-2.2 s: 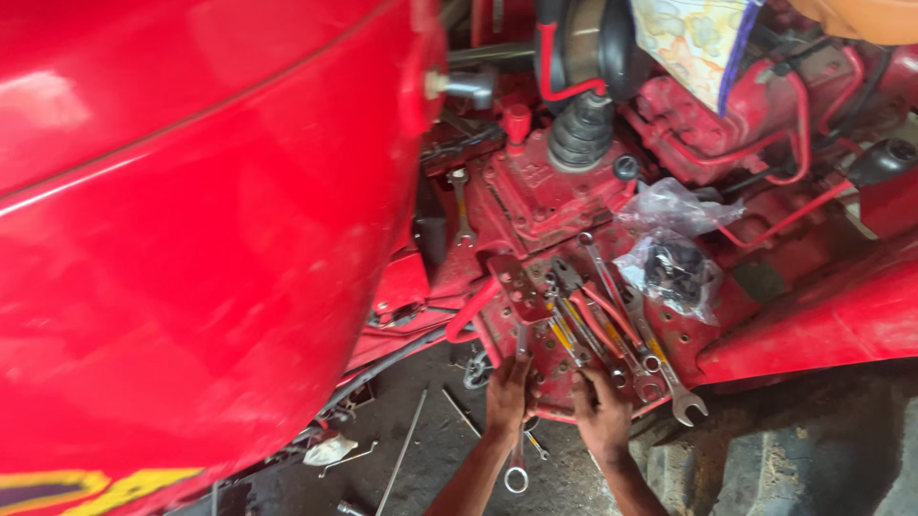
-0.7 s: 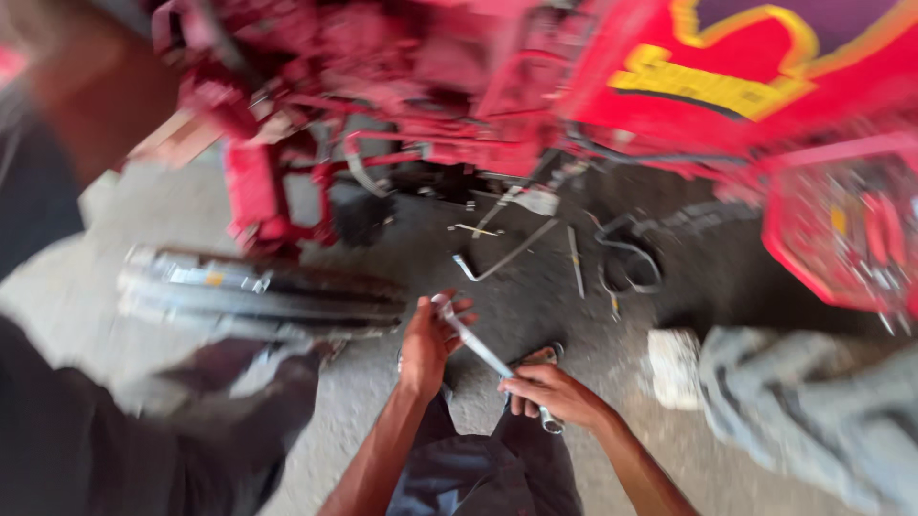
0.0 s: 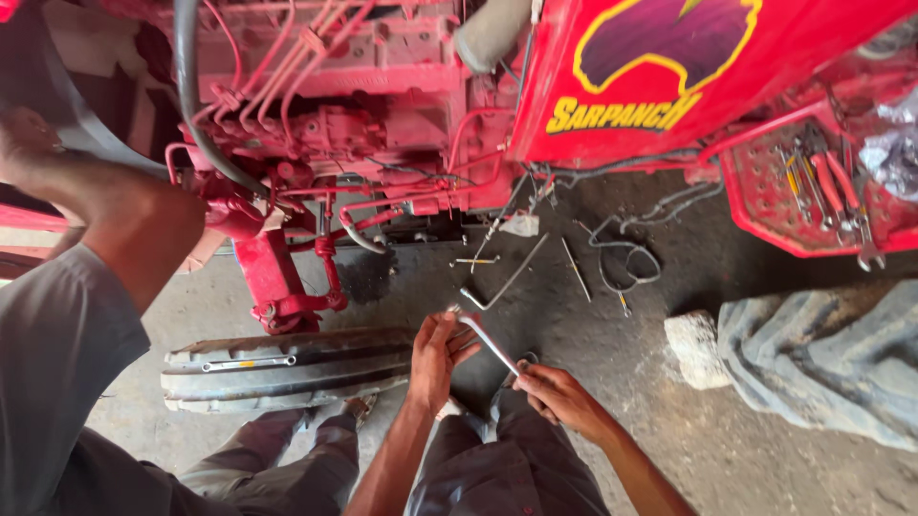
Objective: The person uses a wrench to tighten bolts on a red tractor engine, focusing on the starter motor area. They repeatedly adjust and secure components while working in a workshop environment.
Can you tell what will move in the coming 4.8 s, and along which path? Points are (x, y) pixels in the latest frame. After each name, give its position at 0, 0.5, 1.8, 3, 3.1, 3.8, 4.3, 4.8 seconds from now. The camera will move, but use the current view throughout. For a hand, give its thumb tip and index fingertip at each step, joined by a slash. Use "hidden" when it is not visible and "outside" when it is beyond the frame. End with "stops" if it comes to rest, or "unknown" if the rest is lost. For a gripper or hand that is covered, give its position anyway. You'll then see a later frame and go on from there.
large silver ring spanner with yellow band: (491, 344) (496, 214) (467, 125) (487, 125) (491, 127) (455, 172) hidden hidden
left hand: (447, 314)/(459, 316) (438, 189)/(441, 183) (469, 123)/(463, 117) (495, 146)/(505, 150) (499, 144)/(505, 147) (453, 139)/(457, 139) (452, 149)/(459, 137) (455, 148)/(461, 151)
right hand: (525, 377)/(521, 392) (499, 241)/(486, 224) (460, 153)/(471, 130) (509, 162)/(502, 162) (509, 169)/(504, 172) (449, 151)/(446, 156) (448, 145)/(444, 155) (451, 144)/(451, 159)

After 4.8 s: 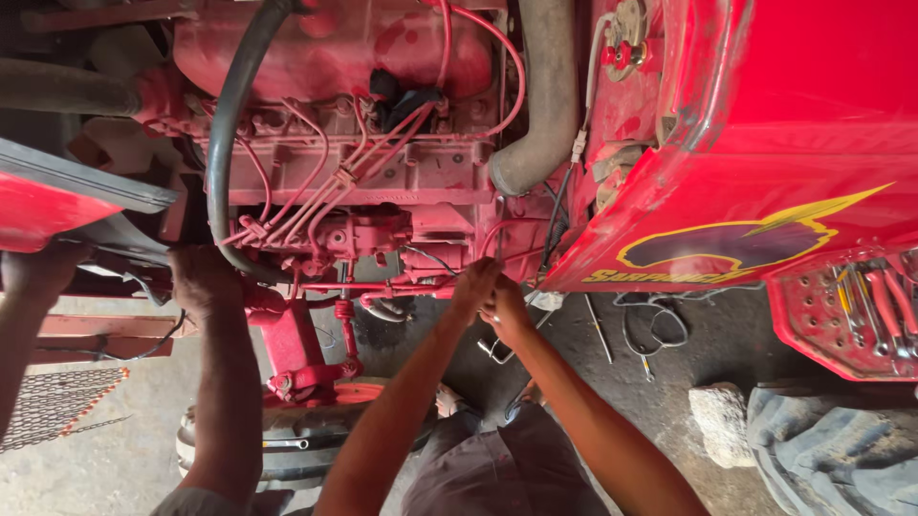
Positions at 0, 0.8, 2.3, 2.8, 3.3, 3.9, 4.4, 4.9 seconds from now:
large silver ring spanner with yellow band: hidden (502, 266) (496, 264) (495, 268) (494, 270) (501, 286) (498, 238) (475, 285)
left hand: (496, 275)/(501, 274) (469, 250)/(473, 231) (477, 248)/(486, 228) (497, 225)/(501, 239) (496, 221)/(496, 236) (494, 223)/(504, 229) (499, 211)/(508, 212) (494, 256)/(488, 249)
right hand: (494, 275)/(493, 292) (500, 272)/(492, 286) (491, 295)/(501, 258) (490, 299)/(498, 260) (485, 302)/(499, 268) (495, 326)/(503, 291) (479, 269)/(495, 241) (450, 324)/(458, 313)

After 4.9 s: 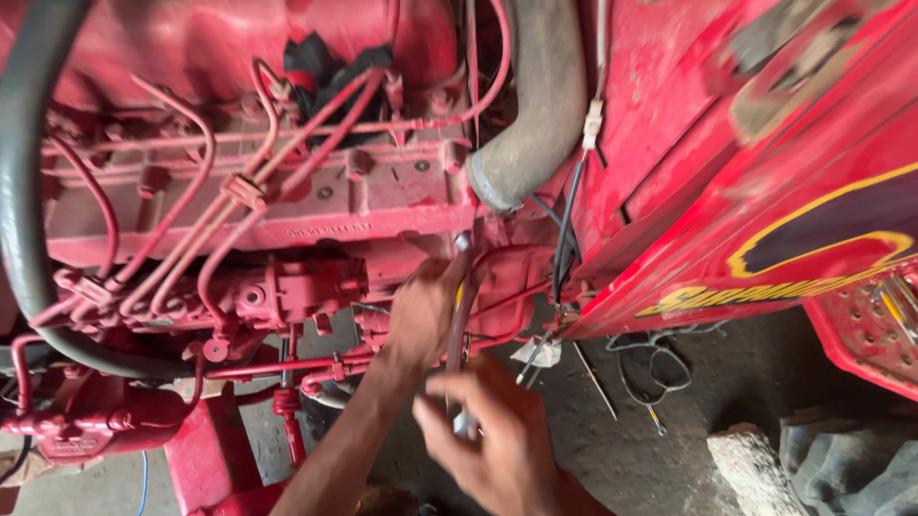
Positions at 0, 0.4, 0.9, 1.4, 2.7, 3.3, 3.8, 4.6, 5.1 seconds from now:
large silver ring spanner with yellow band: (460, 327) (470, 249) (506, 130) (510, 129) (535, 45) outside (518, 2) hidden hidden
left hand: (480, 277)/(467, 266) (495, 184)/(489, 154) (504, 154)/(504, 107) (497, 125)/(500, 90) (515, 128)/(510, 77) outside (503, 55)/(513, 58) (463, 76)/(467, 85) (461, 87)/(462, 87)
right hand: (421, 409)/(436, 386) (412, 390)/(450, 337) (488, 187)/(540, 121) (506, 291)/(500, 275) (517, 29)/outside outside outside (499, 213)/(497, 196) (479, 217)/(483, 199)

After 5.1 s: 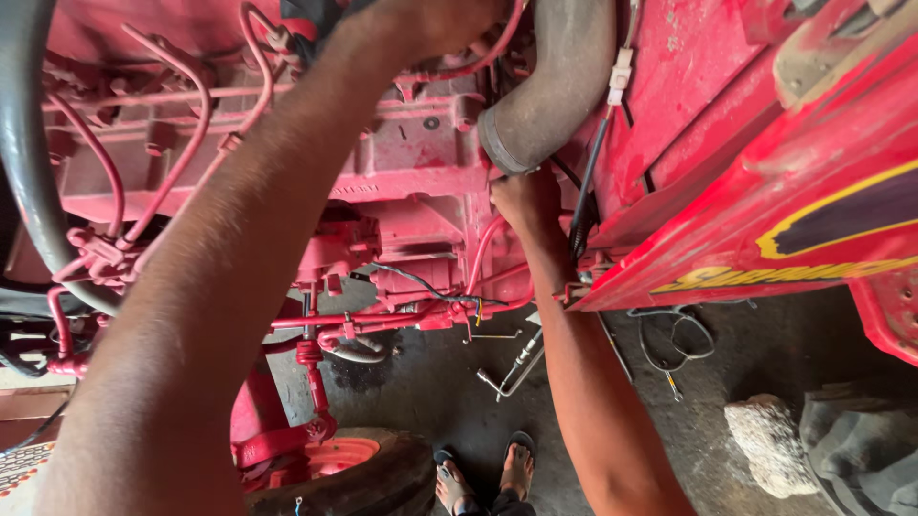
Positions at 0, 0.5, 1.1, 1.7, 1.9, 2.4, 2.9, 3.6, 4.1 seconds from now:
large silver ring spanner with yellow band: hidden hidden hidden hidden hidden outside outside outside (417, 489)
left hand: (482, 26)/(483, 26) outside (495, 2)/outside outside outside outside outside outside (432, 482)/(411, 480)
right hand: (502, 178)/(506, 158) (509, 172)/(500, 152) (503, 159)/(500, 142) (496, 156)/(495, 143) (497, 154)/(500, 141) (498, 158)/(504, 142) (500, 158)/(512, 132) (493, 168)/(493, 152) (494, 358)/(489, 337)

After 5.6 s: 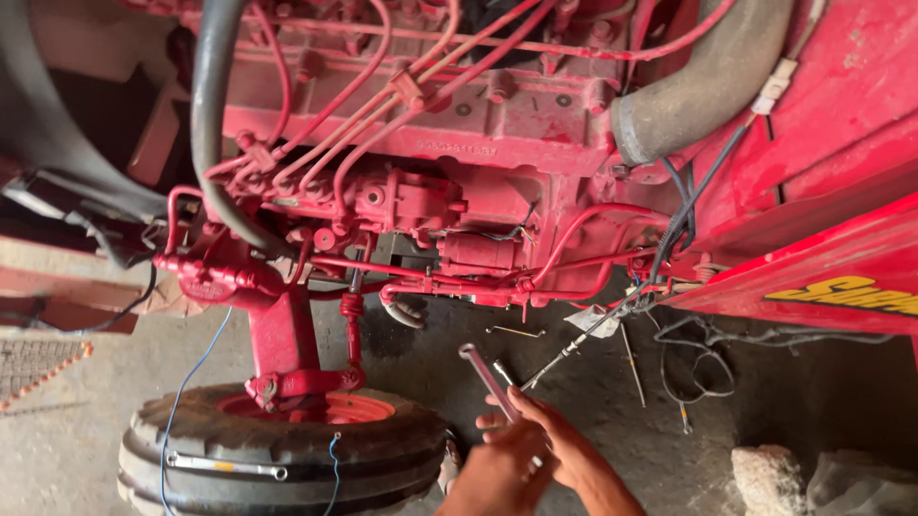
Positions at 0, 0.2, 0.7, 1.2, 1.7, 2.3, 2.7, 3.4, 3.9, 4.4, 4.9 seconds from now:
large silver ring spanner with yellow band: (499, 397) (510, 395) (533, 454) (554, 412) (532, 353) (533, 350) (535, 346) (531, 324) (532, 330) (571, 369) (589, 379)
smaller ring spanner with yellow band: (515, 331) (515, 331) (515, 331) (515, 331) (515, 331) (515, 331) (515, 331) (515, 331) (515, 331) (515, 331) (542, 380)
left hand: (554, 470)/(549, 448) (560, 490)/(558, 478) (460, 398)/(457, 384) (521, 294)/(521, 285) (556, 280)/(561, 272) (544, 278)/(553, 270) (535, 277)/(540, 265) (502, 277)/(510, 275) (503, 277)/(511, 272) (519, 287)/(517, 266) (515, 288)/(505, 265)
right hand: (518, 393)/(498, 405) (516, 414)/(497, 405) (542, 482)/(534, 478) (552, 416)/(558, 418) (531, 355)/(531, 356) (531, 351)/(532, 358) (533, 349)/(534, 353) (532, 327)/(525, 329) (534, 337)/(529, 338) (571, 374)/(572, 366) (554, 374)/(555, 381)

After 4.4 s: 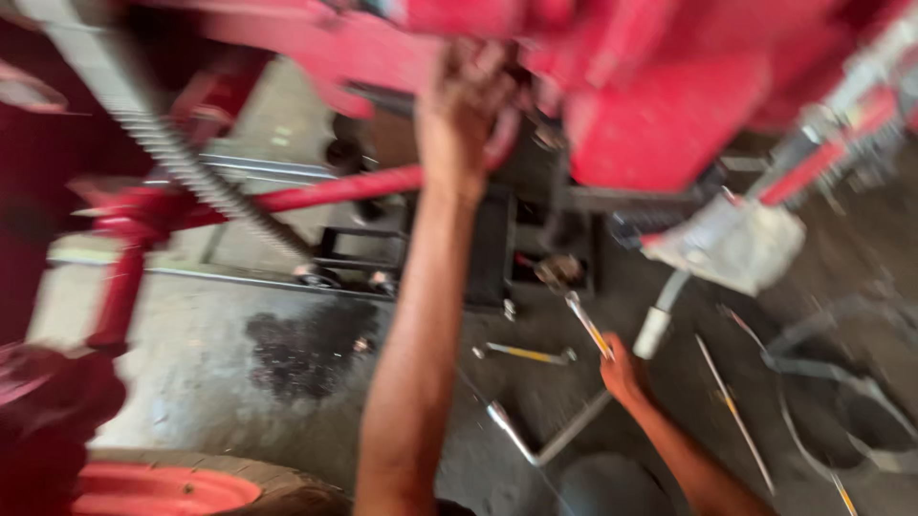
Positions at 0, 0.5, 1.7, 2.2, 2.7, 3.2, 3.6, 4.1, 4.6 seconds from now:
large silver ring spanner with yellow band: (601, 344) (635, 359) (635, 359) (635, 359) (635, 359) (635, 359) hidden hidden hidden
smaller ring spanner with yellow band: (525, 354) (546, 343) (545, 152) (421, 41) (337, 49) (276, 72) (333, 50) (345, 71) (349, 124)
left hand: (467, 76)/(463, 41) (455, 77)/(431, 32) outside/(373, 33) outside outside outside/(345, 20) outside/(329, 9) outside/(351, 19) (360, 40)/(370, 46)
right hand: (601, 352)/(602, 338) (570, 354)/(572, 367) (527, 186)/(503, 178) (472, 83)/(444, 76) (419, 114)/(402, 114) (310, 135)/(291, 138) (455, 100)/(426, 109) (452, 122)/(421, 128) (405, 178)/(380, 178)

